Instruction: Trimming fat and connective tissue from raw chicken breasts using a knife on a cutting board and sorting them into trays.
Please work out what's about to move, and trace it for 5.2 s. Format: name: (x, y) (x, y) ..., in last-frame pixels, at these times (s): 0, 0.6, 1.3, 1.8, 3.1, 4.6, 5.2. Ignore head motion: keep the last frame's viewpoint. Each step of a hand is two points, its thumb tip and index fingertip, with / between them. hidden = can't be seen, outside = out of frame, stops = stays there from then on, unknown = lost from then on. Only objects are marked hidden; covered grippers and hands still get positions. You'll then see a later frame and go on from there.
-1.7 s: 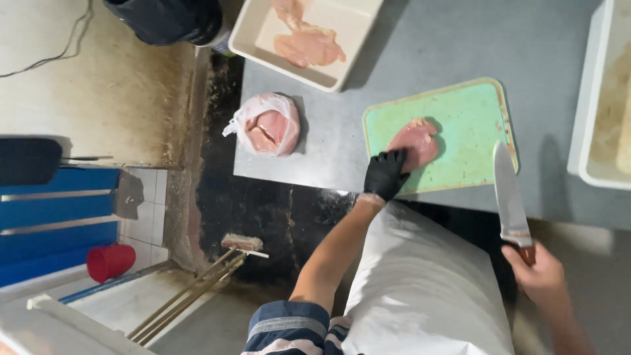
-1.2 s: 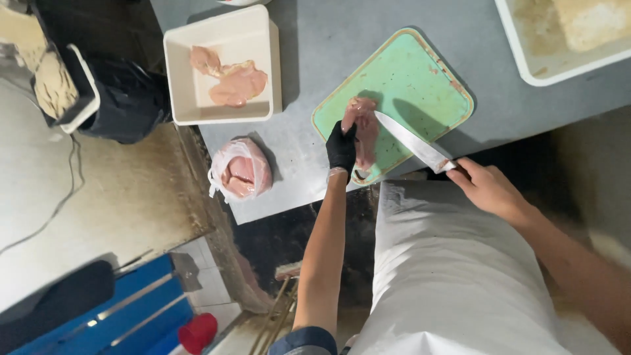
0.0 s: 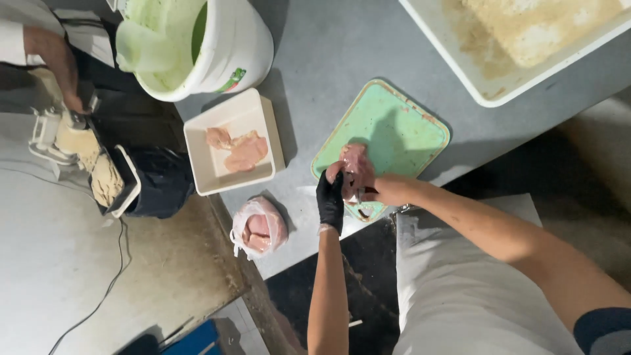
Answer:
kitchen knife with brown handle: (359, 191) (423, 219) (410, 175) (360, 162) (404, 175) (408, 149) (399, 152)
raw chicken breast: (355, 168) (363, 172) (362, 181) (357, 188) (362, 171) (348, 160) (354, 155)
left hand: (345, 164)/(339, 159) (353, 143)/(355, 128) (353, 149)/(354, 146) (350, 162)/(349, 156) (366, 164)/(369, 157) (370, 183)/(364, 176) (369, 187)/(357, 178)
right hand: (361, 193)/(377, 195) (452, 233)/(466, 236) (440, 193)/(453, 204) (389, 177)/(400, 182) (439, 197)/(447, 204) (446, 171)/(462, 165) (429, 153)/(431, 139)

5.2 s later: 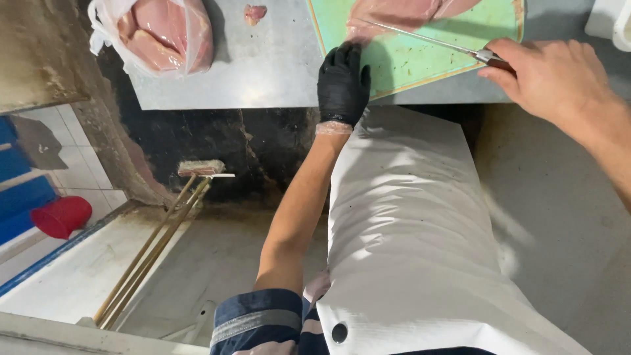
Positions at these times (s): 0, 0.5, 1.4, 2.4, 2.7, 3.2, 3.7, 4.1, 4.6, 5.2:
kitchen knife with brown handle: (449, 46) (403, 14) (462, 105) (499, 71) (499, 56) (498, 47) (495, 44) (499, 30) (487, 33) (469, 76)
raw chicken breast: (394, 12) outside outside stops
narrow chicken tenderloin strip: (456, 7) (456, 7) (456, 7) outside outside outside outside outside outside outside
thin sliver of chicken trimming: hidden hidden (343, 30) (272, 6) stops
left hand: (364, 69)/(356, 45) (359, 46)/(369, 25) (320, 30)/(323, 16) outside (449, 14)/outside outside (489, 2)/outside (487, 0)/outside (484, 9)/outside (478, 13)/outside
right hand: (488, 74)/(501, 56) (442, 32)/(459, 6) (477, 146)/(498, 151) (488, 113)/(479, 118) (496, 105)/(480, 125) (494, 93)/(485, 120) (489, 86)/(481, 116) (489, 73)/(480, 105) (483, 75)/(469, 105) (467, 110)/(457, 135)

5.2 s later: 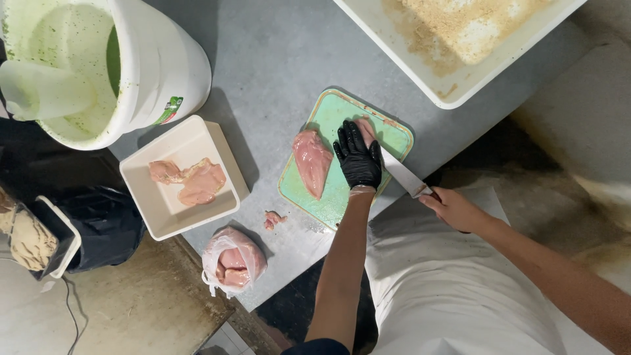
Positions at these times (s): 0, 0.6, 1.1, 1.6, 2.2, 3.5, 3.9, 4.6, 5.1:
kitchen knife with brown handle: (403, 175) (442, 189) (446, 190) (429, 172) (457, 136) (414, 159) (399, 151) (395, 168) (399, 181)
raw chicken breast: (312, 161) (312, 161) (312, 161) (312, 161) (340, 192) (378, 157) stops
narrow chicken tenderloin strip: (366, 132) (367, 139) (345, 151) (193, 198) hidden hidden hidden hidden hidden
left hand: (377, 142)/(352, 123) (354, 132)/(360, 128) (338, 148)/(328, 144) (295, 162)/(274, 147) (374, 152)/(362, 133) (382, 165)/(373, 143) stops
right hand: (421, 194)/(434, 211) (471, 206)/(497, 213) (479, 208)/(507, 217) (470, 204)/(467, 190) (491, 185)/(491, 175) (439, 181)/(454, 195) (415, 164)/(424, 179) (412, 181)/(423, 191) (421, 196)/(438, 204)

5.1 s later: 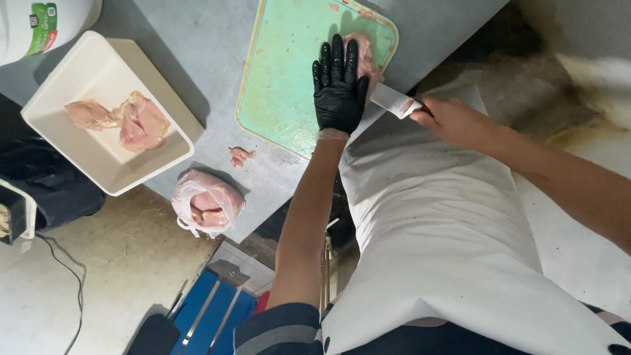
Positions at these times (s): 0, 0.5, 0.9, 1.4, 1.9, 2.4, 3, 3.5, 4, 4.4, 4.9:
kitchen knife with brown handle: (386, 98) (379, 96) (384, 107) (372, 112) (388, 146) (398, 160) (424, 81) (399, 71) (395, 86) (381, 80) (380, 99)
raw chicken breast: (363, 64) (364, 63) (368, 62) (366, 63) (362, 63) (349, 78) (349, 78) (364, 63) (364, 67) (363, 65) (363, 60)
thin chicken slice: hidden hidden hidden hidden hidden (298, 76) (144, 129) stops
left hand: (366, 73)/(353, 43) (365, 73)/(353, 43) (370, 72)/(358, 42) (366, 70)/(354, 39) (379, 75)/(346, 42) (289, 91)/(293, 89) (211, 111)/(176, 112) (366, 76)/(355, 43) (368, 76)/(356, 41) (370, 78)/(358, 44) (373, 79)/(359, 44)
right hand: (414, 115)/(432, 121) (404, 110)/(424, 115) (413, 121)/(433, 128) (393, 124)/(409, 123) (419, 159)/(436, 166) (432, 171)/(451, 171) (452, 109)/(463, 130) (426, 94)/(437, 114) (417, 105)/(427, 96) (399, 103)/(409, 109) (398, 114)/(408, 112)

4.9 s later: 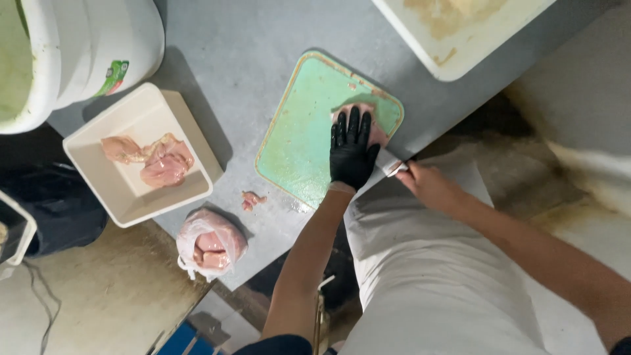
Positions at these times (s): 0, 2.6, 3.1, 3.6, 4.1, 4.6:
kitchen knife with brown handle: (385, 160) hidden (370, 159) (408, 140) (409, 137) (393, 130)
raw chicken breast: (372, 126) (360, 138) (360, 138) (360, 138) (370, 123) (367, 126)
thin chicken slice: hidden (357, 126) (255, 146) (159, 160) stops
left hand: (380, 143)/(370, 113) (335, 106)/(326, 96) (226, 157)/(227, 150) (251, 151)/(220, 143) (378, 135)/(360, 108) (380, 140)/(361, 110)

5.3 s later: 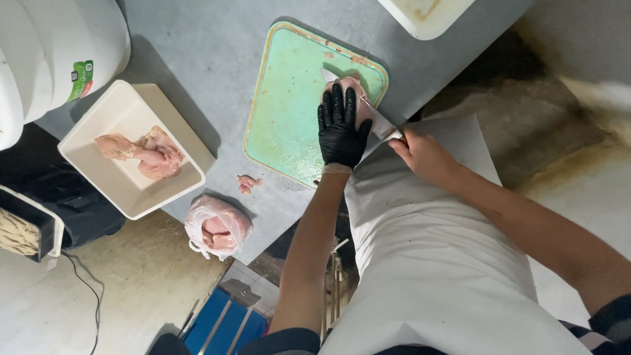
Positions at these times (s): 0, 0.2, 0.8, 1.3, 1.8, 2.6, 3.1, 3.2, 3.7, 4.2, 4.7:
kitchen knife with brown handle: (378, 122) (387, 138) (379, 140) (373, 144) (370, 148) (398, 195) (413, 177) (412, 183) (371, 129) (331, 118) (384, 161)
raw chicken breast: (358, 106) (359, 106) (355, 104) (354, 106) (355, 110) (348, 103) (354, 99) (351, 104) (348, 97) stops
thin chicken slice: hidden hidden hidden hidden hidden hidden (340, 87) (337, 96) (327, 121) (322, 129) (147, 179)
left hand: (369, 118)/(349, 89) (373, 117)/(350, 88) (370, 119)/(345, 88) (372, 121)/(338, 89) (377, 122)/(339, 90) (359, 111)/(332, 88) (356, 101)/(331, 96) (337, 96)/(324, 92) (317, 103)/(296, 98) (312, 109)/(296, 105) (168, 162)/(155, 167)
right hand: (394, 140)/(407, 147) (406, 151)/(417, 153) (399, 155)/(412, 165) (389, 156)/(405, 165) (379, 155)/(395, 162) (429, 198)/(447, 203) (447, 191)/(463, 197) (448, 191)/(461, 195) (399, 157)/(416, 168) (357, 148)/(375, 153) (415, 185)/(435, 182)

